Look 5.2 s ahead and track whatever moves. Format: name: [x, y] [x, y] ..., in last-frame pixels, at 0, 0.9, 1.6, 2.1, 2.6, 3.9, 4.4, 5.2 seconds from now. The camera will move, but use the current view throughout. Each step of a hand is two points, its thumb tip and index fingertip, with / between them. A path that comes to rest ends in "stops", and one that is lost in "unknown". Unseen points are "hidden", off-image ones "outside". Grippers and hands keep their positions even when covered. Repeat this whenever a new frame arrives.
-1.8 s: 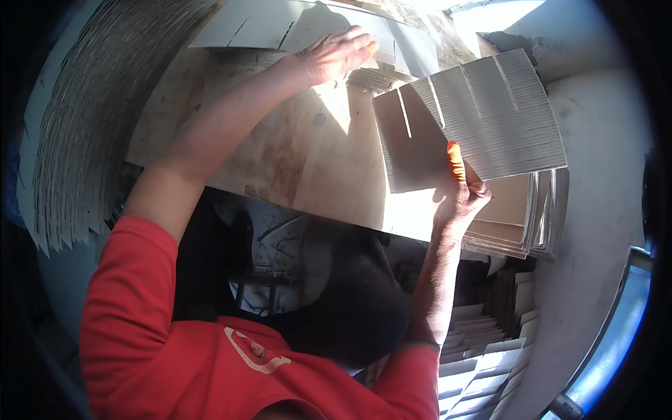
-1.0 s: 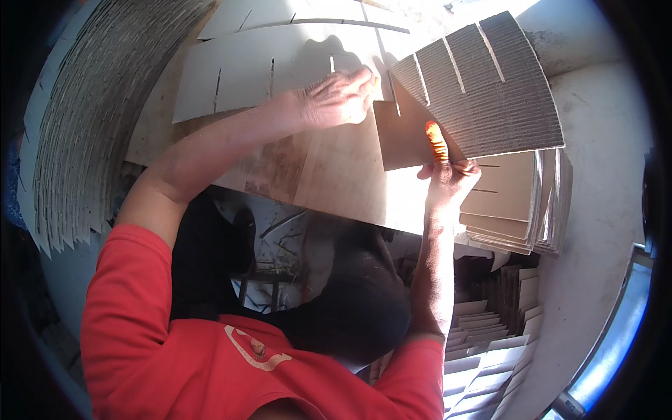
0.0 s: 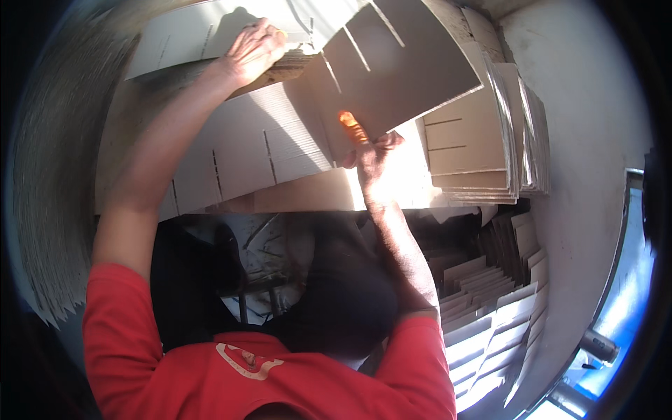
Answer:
short slotted cardboard divider: [391, 68] [393, 53] [387, 52] [396, 61] [395, 62] [389, 53] [400, 57] [396, 63]
long slotted cardboard strip: [252, 147] [247, 154] [249, 179] [260, 195] hidden hidden hidden [260, 187]
long slotted cardboard strip: [226, 35] [214, 69] [209, 104] [231, 143] [240, 136] [238, 154] hidden hidden
long slotted cardboard strip: hidden [201, 28] [201, 28] [208, 38] [210, 35] [214, 43] [219, 122] [244, 129]
left hand: [270, 44]/[274, 40] [304, 87]/[314, 69] [316, 118]/[308, 115] [284, 54]/[269, 33] [275, 47]/[262, 45] [303, 80]/[309, 62] [329, 158]/[323, 151] [273, 32]/[267, 30]
right hand: [350, 127]/[348, 135] [351, 112]/[354, 124] [371, 101]/[370, 105] [371, 113]/[374, 116] [369, 119]/[374, 118] [370, 119]/[361, 117] [400, 109]/[401, 97] [379, 124]/[390, 108]

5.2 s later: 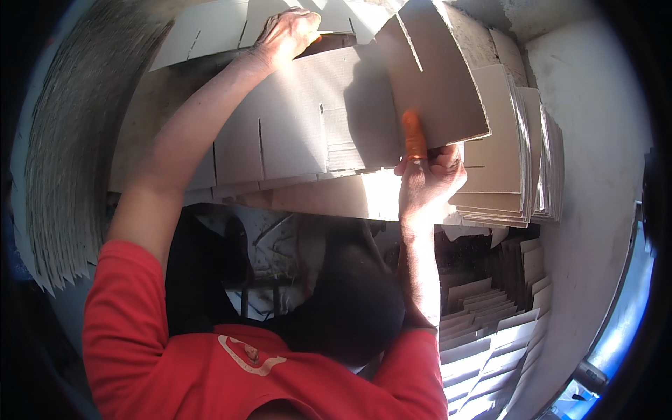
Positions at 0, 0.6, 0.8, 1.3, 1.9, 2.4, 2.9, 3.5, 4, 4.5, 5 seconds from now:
short slotted cardboard divider: [433, 79] [428, 69] [428, 60] [409, 20] [392, 118] [395, 136] stops
long slotted cardboard strip: [284, 184] [284, 181] [280, 183] [287, 205] [295, 153] [301, 154] [301, 154] [298, 155] [295, 176] [280, 180] [280, 180]
long slotted cardboard strip: hidden hidden hidden hidden [287, 144] [290, 129] [290, 129] [290, 129] [290, 129] [281, 157] [236, 172]
long slotted cardboard strip: [289, 121] [277, 132] [268, 152] hidden hidden [297, 104] [297, 104] [297, 104] [297, 104] [297, 104] [243, 110]
long slotted cardboard strip: [262, 26] [247, 10] [230, 26] [115, 98] [153, 122] [200, 105] [281, 89] [167, 131] stops
short slotted cardboard divider: [491, 147] [491, 147] [491, 147] [491, 147] [491, 147] [491, 147] [492, 160] [568, 157] [343, 371] [307, 260] [306, 205]
left hand: [313, 34]/[307, 30] [340, 30]/[354, 21] [346, 59]/[348, 52] [304, 56]/[297, 48] [316, 82]/[308, 38] [283, 104]/[278, 57] [381, 62]/[371, 52] [251, 177]/[251, 154] [257, 192]/[247, 193] [259, 153]/[251, 133] [255, 135]/[239, 137]
right hand: [411, 136]/[423, 122] [416, 121]/[427, 113] [431, 97]/[440, 83] [407, 84]/[421, 95] [366, 70]/[384, 72] [489, 147]/[517, 133] [491, 144]/[512, 132] [565, 149]/[561, 151] [503, 180]/[539, 123] [438, 174]/[472, 112] [435, 169]/[465, 94]

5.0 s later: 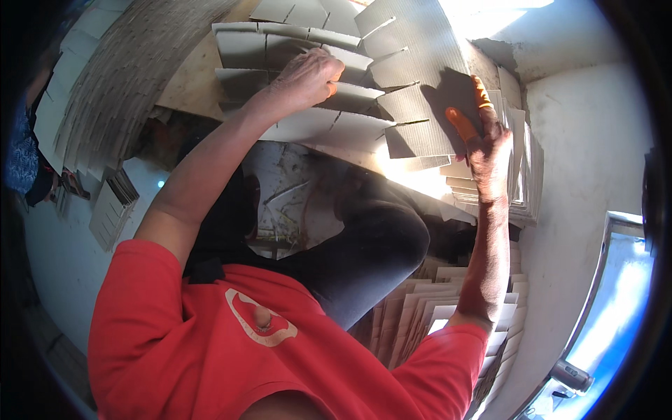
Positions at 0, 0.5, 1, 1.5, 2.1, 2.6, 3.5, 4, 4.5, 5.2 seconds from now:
long slotted cardboard strip: [326, 128] [326, 128] [326, 128] [326, 128] [326, 128] [326, 126] [328, 124] [329, 126] [333, 122] [339, 126]
short slotted cardboard divider: [418, 79] [408, 75] [383, 81] [371, 152] stops
short slotted cardboard divider: [474, 129] [474, 129] [474, 129] [474, 129] [489, 129] [412, 60] [375, 55] [342, 68] [331, 72] [333, 85]
left hand: [329, 84]/[321, 79] [339, 54]/[326, 47] [323, 60]/[318, 56] [324, 52]/[324, 34] [275, 91]/[277, 64] [293, 118]/[296, 109] [296, 112]/[300, 109] [300, 112]/[305, 109] [303, 114]/[306, 107] [273, 111]/[279, 82]
right hand: [452, 117]/[472, 80] [446, 115]/[462, 76] [408, 128]/[412, 84] [460, 118]/[464, 111] [529, 154]/[524, 157] [460, 84]/[485, 42] [415, 77]/[431, 35] [374, 81]/[371, 36] [352, 117]/[359, 65] [489, 160]/[505, 161]

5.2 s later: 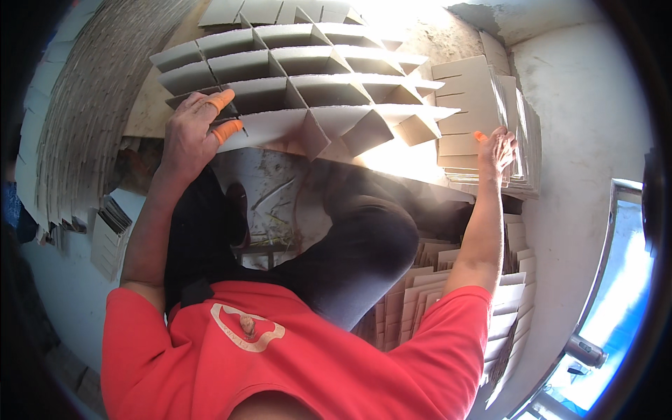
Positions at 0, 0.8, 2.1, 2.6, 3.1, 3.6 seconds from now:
long slotted cardboard strip: [310, 123] [310, 126] [251, 132] [331, 127] [278, 115] hidden
short slotted cardboard divider: [467, 108] [534, 49] [123, 94] [177, 95] hidden hidden
left hand: [231, 124]/[230, 92] [207, 131]/[202, 101] [224, 130]/[224, 123] [228, 130]/[226, 120] [232, 85]/[255, 42] unknown
right hand: [482, 135]/[500, 134] [546, 91]/[552, 100] [278, 81]/[285, 22] [266, 130]/[255, 91] [316, 99]/[334, 65] [407, 142]/[430, 120]

